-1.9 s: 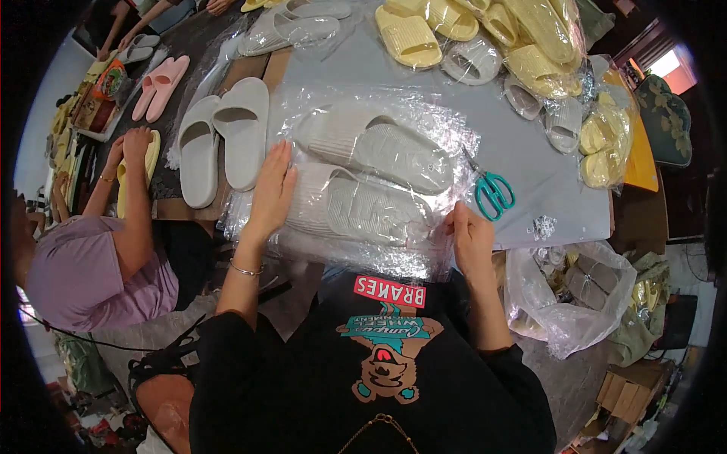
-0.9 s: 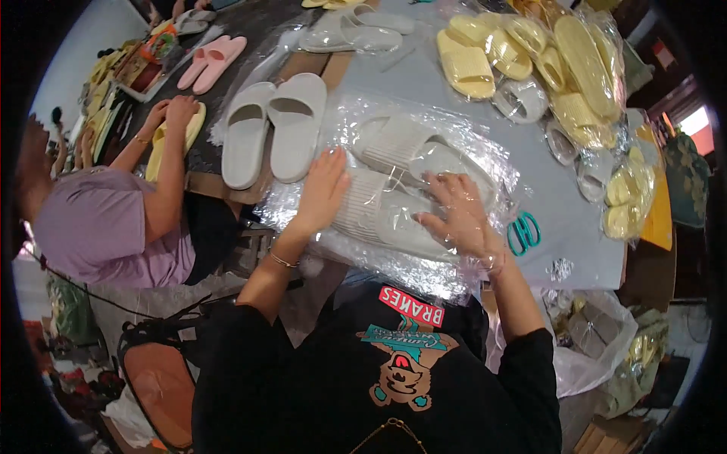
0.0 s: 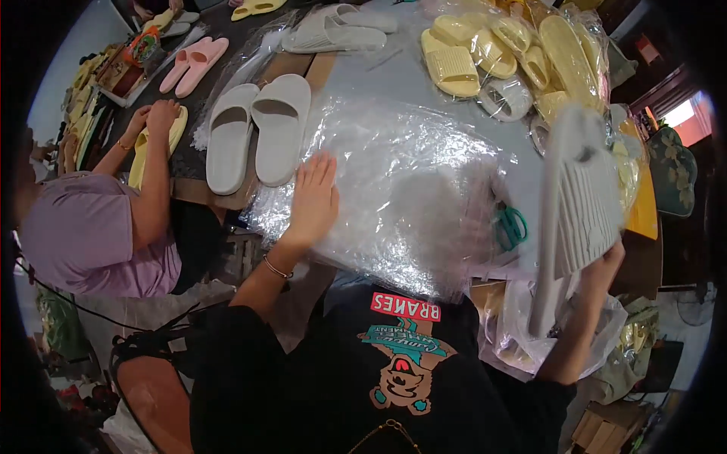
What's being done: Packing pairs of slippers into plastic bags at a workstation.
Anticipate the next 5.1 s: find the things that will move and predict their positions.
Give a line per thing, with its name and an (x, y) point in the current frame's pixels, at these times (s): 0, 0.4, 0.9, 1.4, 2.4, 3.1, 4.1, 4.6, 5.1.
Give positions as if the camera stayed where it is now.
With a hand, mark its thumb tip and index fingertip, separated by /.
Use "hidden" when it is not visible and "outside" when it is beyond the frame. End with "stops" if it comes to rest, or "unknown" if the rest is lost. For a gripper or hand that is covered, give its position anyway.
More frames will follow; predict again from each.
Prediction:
grey slipper: (579, 204) (382, 175) (383, 161) stops
grey slipper: (602, 168) (441, 178) stops
clear plastic bag: (398, 193) (324, 180) stops
left hand: (340, 191)/(330, 160) (340, 193)/(335, 161) (414, 223)/(424, 190) (415, 226)/(423, 191) (411, 225)/(418, 191) (405, 224)/(415, 190) (415, 227)/(417, 195) stops
right hand: (587, 234)/(588, 223) (416, 172)/(428, 176) (433, 247)/(434, 233) (434, 240)/(435, 233) (432, 252)/(435, 245) (548, 263)/(552, 263) (443, 163)/(436, 172) (442, 186)/(438, 179) (444, 224)/(464, 199)

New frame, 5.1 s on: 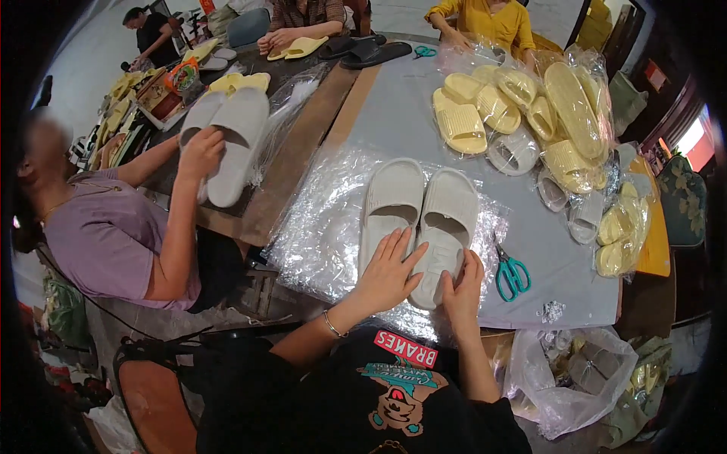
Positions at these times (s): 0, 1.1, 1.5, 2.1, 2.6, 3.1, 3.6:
grey slipper: (391, 218) (391, 218) (392, 220) (288, 150) (251, 164) stops
grey slipper: (444, 233) (444, 233) (443, 239) (342, 172) (289, 175) stops
teal scissors: (509, 271) (484, 270) (501, 264) (485, 256) (484, 256) (523, 250) (521, 251)
left hand: (420, 275)/(425, 243) (404, 243)/(403, 235) (427, 229)/(407, 219) (322, 152)/(316, 158) (367, 206)/(362, 172) (372, 236)/(375, 203) (348, 237)/(347, 205)
right hand: (447, 274)/(467, 251) (478, 280)/(492, 269) (495, 273)/(511, 262) (481, 268)/(496, 256) (480, 267)/(495, 257) (495, 240)/(513, 225) (438, 253)/(463, 227)

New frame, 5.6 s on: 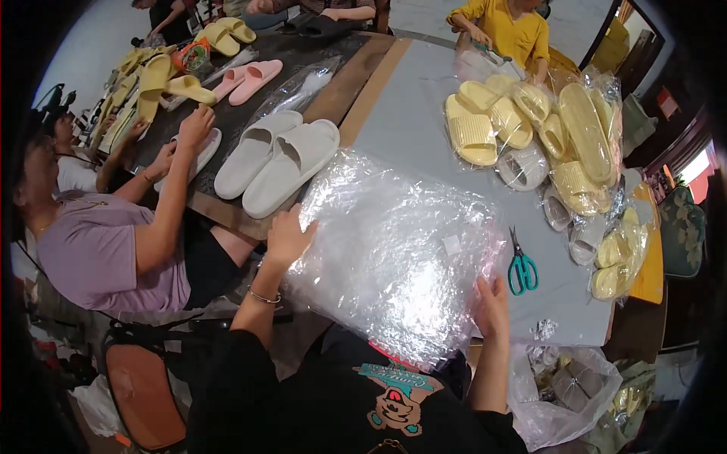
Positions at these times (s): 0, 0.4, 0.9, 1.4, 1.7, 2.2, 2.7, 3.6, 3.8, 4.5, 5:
stack of clear plastic bags: (395, 255) (392, 261) (469, 183) (454, 189) (445, 190) (415, 241) (413, 239) (410, 246) stops
yellow slipper: (584, 131) (584, 131) (584, 131) (584, 131) (584, 131) (584, 131) (584, 131) (578, 128) (584, 138) (516, 124) (446, 221)
yellow slipper: hidden hidden hidden hidden hidden hidden hidden hidden hidden (465, 160) (424, 236)
clear plastic bag: hidden hidden hidden hidden hidden (587, 130) (587, 130) (581, 128) (588, 135) (488, 133) (425, 226)
left hand: (315, 226)/(296, 205) (313, 222)/(298, 215) (328, 174)/(325, 154) (352, 181)/(350, 164) (348, 189)/(349, 182) (351, 207)/(331, 175) (444, 242)/(451, 213) unknown
right hand: (476, 279)/(477, 277) (465, 285)/(465, 275) (538, 258)/(544, 251) (527, 263)/(534, 248) (537, 269)/(543, 259) (491, 248)/(499, 243) (500, 245)/(516, 232) (592, 162)/(587, 162) (599, 160)/(597, 155) (504, 221)/(504, 204) (488, 281)/(487, 251)

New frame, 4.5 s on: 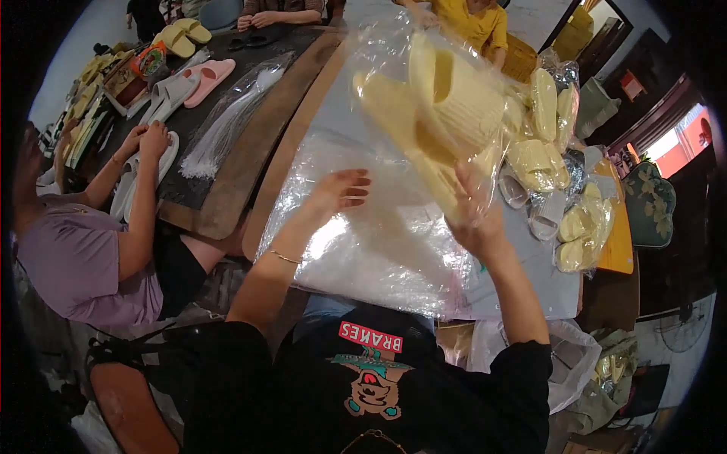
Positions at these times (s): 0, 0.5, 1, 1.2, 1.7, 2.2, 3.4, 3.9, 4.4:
yellow slipper: (454, 102) (395, 204) (376, 193) (380, 201) (386, 199) (369, 249) (378, 247) (384, 246) (508, 251)
yellow slipper: (409, 142) (377, 221) (402, 236) (381, 229) (375, 231) (384, 219) (403, 197) (402, 198) (541, 206)
clear plastic bag: (429, 113) (377, 210) (370, 208) (366, 210) (366, 217) (362, 242) (360, 224) (372, 224) (372, 224)
left hand: (352, 170)/(366, 174) (293, 178)/(318, 188) (306, 210)/(307, 203) (303, 220)/(305, 209) (295, 222)/(301, 212) (294, 230)/(305, 218) (273, 209)/(271, 216) (290, 214)/(287, 193) (340, 235)/(340, 203)
right hand: (453, 198)/(451, 181) (446, 259)/(441, 230) (420, 219)/(420, 201) (419, 228)/(424, 216) (422, 213)/(433, 181) (383, 229)/(380, 222) (411, 232)/(402, 215) (411, 230)/(400, 212) (529, 234)/(530, 220)

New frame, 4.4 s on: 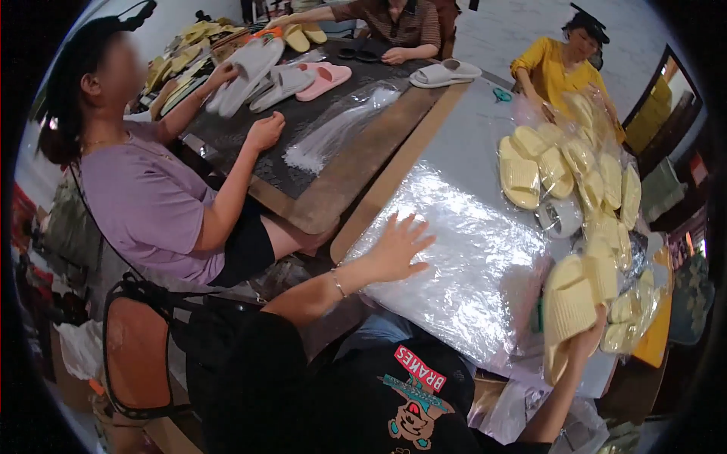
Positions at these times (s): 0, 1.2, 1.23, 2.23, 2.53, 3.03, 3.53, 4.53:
yellow slipper: (566, 312) (477, 273) (480, 275) (445, 277) (443, 277) (444, 277) (444, 277) (445, 271)
yellow slipper: (600, 278) (520, 258) (521, 259) (487, 250) stops
clear plastic bag: (454, 261) (435, 259) (434, 260) (409, 249) stops
left hand: (422, 263)/(429, 234) (414, 197)/(411, 171) (416, 199)/(414, 173) (384, 243)/(377, 226) (385, 220)/(373, 223) (380, 216)/(374, 220) (383, 217)/(378, 216) (398, 251)/(404, 225)
right hand: (584, 302)/(588, 289) (494, 266)/(504, 255) (497, 268)/(507, 258) (469, 267)/(471, 255) stops

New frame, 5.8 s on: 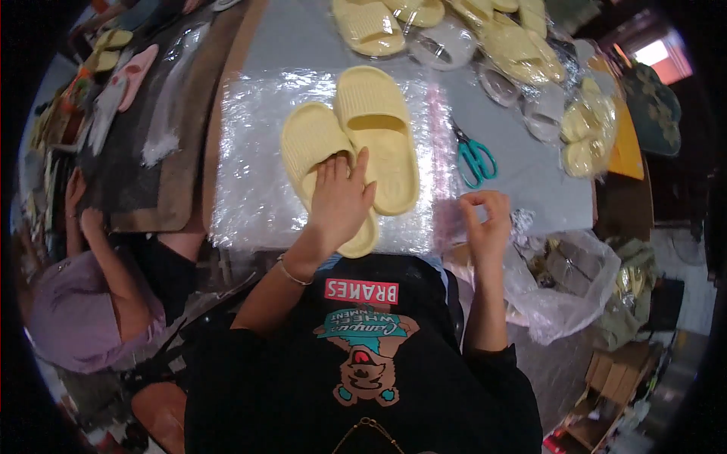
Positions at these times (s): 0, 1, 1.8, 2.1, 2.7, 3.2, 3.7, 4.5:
yellow slipper: (324, 173) (193, 159) (142, 150) (80, 197) stops
yellow slipper: (378, 138) (378, 138) (185, 131) (117, 173) stops
bagged pair of yellow slippers: (523, 53) (523, 53) (523, 53) (523, 53) (523, 53) (525, 49) (583, 21) (358, 161)
left hand: (373, 187)/(367, 150) (338, 137)/(307, 99) (166, 121)/(162, 123) (274, 94)/(254, 67) (317, 145)/(308, 112) (344, 183)/(343, 144) (342, 172)/(334, 136) (258, 174)/(266, 173)
right hand: (465, 204)/(469, 202) (423, 183)/(429, 160) (413, 185)/(422, 159) (421, 187)/(432, 162) (482, 133)/(487, 120) (522, 66)/(521, 71) unknown

